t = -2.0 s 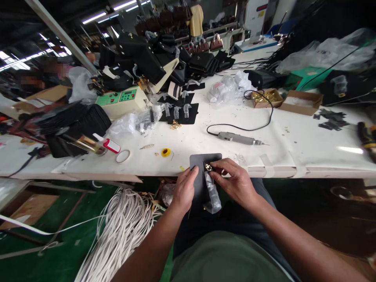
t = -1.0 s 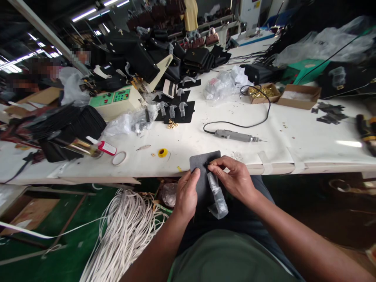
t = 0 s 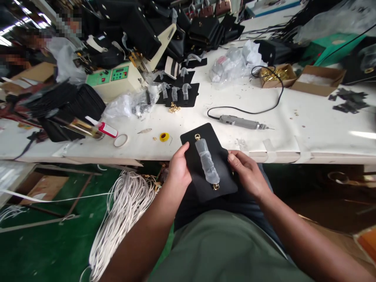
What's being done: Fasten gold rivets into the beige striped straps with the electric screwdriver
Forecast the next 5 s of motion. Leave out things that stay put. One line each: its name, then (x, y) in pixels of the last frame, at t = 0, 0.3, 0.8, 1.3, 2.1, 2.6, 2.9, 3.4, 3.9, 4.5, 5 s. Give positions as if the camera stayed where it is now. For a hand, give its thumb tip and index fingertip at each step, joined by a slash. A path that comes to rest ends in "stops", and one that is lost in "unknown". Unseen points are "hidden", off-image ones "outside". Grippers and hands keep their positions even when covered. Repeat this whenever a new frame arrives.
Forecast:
black panel with wrapped handle and two gold rings: (208, 163) (205, 158) (275, 139) outside stops
black handle panel with beige striped back: (187, 95) (187, 95) (187, 95) (187, 95) (184, 93) (185, 155) (175, 172) (165, 181) (164, 181) (191, 168) (207, 167)
gold ring fitting: (154, 139) (154, 139) (154, 139) (154, 139) (154, 139) (154, 139) (154, 139) (155, 144) (155, 153) (191, 162) (209, 167)
left hand: (190, 142)/(194, 140) (187, 142)/(191, 139) (206, 134)/(203, 135) (208, 131)/(208, 135) (207, 143)/(209, 142) unknown
right hand: (228, 154)/(225, 158) (221, 172)/(218, 178) (349, 126)/(318, 134) (324, 60)/(322, 65) (179, 90)/(182, 91) (190, 163)/(196, 166) (164, 142)/(167, 142) (151, 140)/(153, 143) (151, 151)/(153, 151) (194, 164)/(191, 164) (212, 168)/(210, 167)

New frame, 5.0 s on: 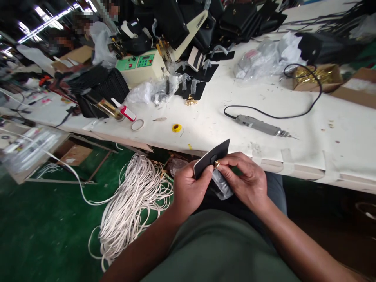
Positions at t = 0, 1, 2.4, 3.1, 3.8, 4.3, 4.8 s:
black handle panel with beige striped back: (214, 164) (219, 159) (228, 166) (225, 158) (227, 162) (227, 159) (227, 159)
left hand: (211, 167)/(212, 168) (215, 170)/(220, 162) (230, 153)/(227, 149) (225, 143)/(226, 129) (228, 142)/(229, 138) stops
right hand: (219, 166)/(218, 165) (220, 164)/(222, 166) (236, 152)/(237, 155) (231, 140)/(236, 144) (231, 140)/(234, 138) (312, 140)/(309, 140) (325, 125)/(321, 128)

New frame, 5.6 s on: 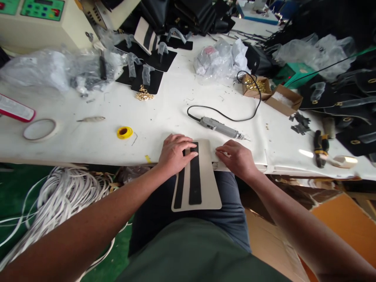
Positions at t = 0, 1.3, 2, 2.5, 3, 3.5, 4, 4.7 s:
black handle panel with beige striped back: (196, 177) (196, 178) (197, 178) (198, 180) (200, 183) stops
right hand: (220, 152)/(217, 151) (230, 150)/(229, 151) (231, 149)/(230, 151) (229, 150)/(228, 151) (195, 150)/(194, 152) stops

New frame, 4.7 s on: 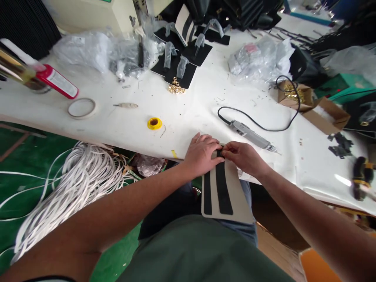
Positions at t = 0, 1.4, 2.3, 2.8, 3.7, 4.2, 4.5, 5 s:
black handle panel with beige striped back: (225, 188) (224, 187) (224, 188) (224, 189) (222, 186) (234, 189) (226, 189) (206, 188)
grey electric screwdriver: (251, 136) (279, 129) (263, 132) (264, 130) (248, 136) stops
small gold screw rivet: (222, 149) (222, 153) (221, 153) (221, 153) (220, 154) (217, 158) hidden hidden
left hand: (224, 159)/(222, 149) (223, 160)/(222, 150) (223, 159)/(224, 149) (223, 160)/(224, 150) (223, 161)/(223, 145) (224, 166)/(215, 143) (219, 185)/(210, 152) (192, 175)/(196, 177)
right hand: (222, 152)/(224, 155) (244, 127)/(248, 136) (227, 135)/(231, 139) (229, 132)/(236, 140) (246, 137)/(249, 131) unknown

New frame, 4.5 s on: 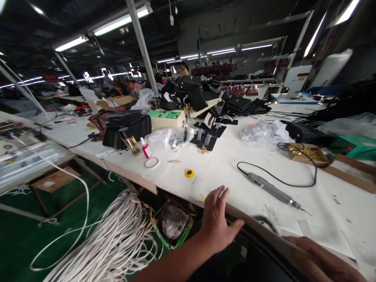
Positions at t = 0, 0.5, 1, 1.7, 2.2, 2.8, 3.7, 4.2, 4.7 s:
black handle panel with beige striped back: (252, 234) (230, 221) (211, 209) (188, 223) (180, 226) (183, 228) (191, 232) (196, 228) (197, 230)
small awl with pale handle: (175, 161) (175, 161) (175, 161) (175, 161) (175, 161) (186, 160) (197, 171) (203, 181) (203, 183)
gold ring fitting: hidden hidden (209, 152) (198, 170) (184, 192) (186, 194) (191, 194) (194, 193) (195, 193)
left hand: (242, 224)/(230, 190) (218, 208)/(221, 211) (208, 188)/(214, 199) (191, 186)/(196, 185) (182, 189)/(187, 199) (183, 192)/(187, 203) (189, 194)/(193, 199) (192, 194)/(195, 197) (193, 195)/(196, 198)

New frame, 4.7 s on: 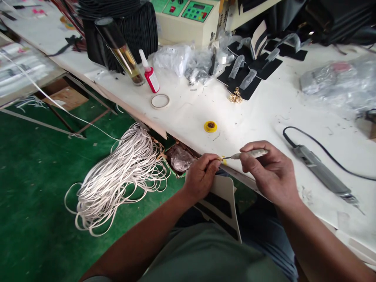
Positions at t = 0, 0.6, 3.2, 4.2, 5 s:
black handle panel with beige striped back: (220, 204) (214, 197) (275, 229) (294, 210) (323, 238)
small awl with pale handle: (247, 154) (234, 151) (248, 129) stops
gold ring fitting: (222, 158) (213, 159) (324, 233) (339, 246) (344, 248)
left hand: (218, 161)/(220, 164) (213, 159)/(215, 163) (299, 181)/(283, 192) (295, 228)/(291, 222) (309, 251)/(338, 234)
right hand: (241, 155)/(241, 152) (229, 154)/(228, 151) (335, 246)/(316, 236) (343, 254)/(342, 253) (350, 260)/(342, 263)

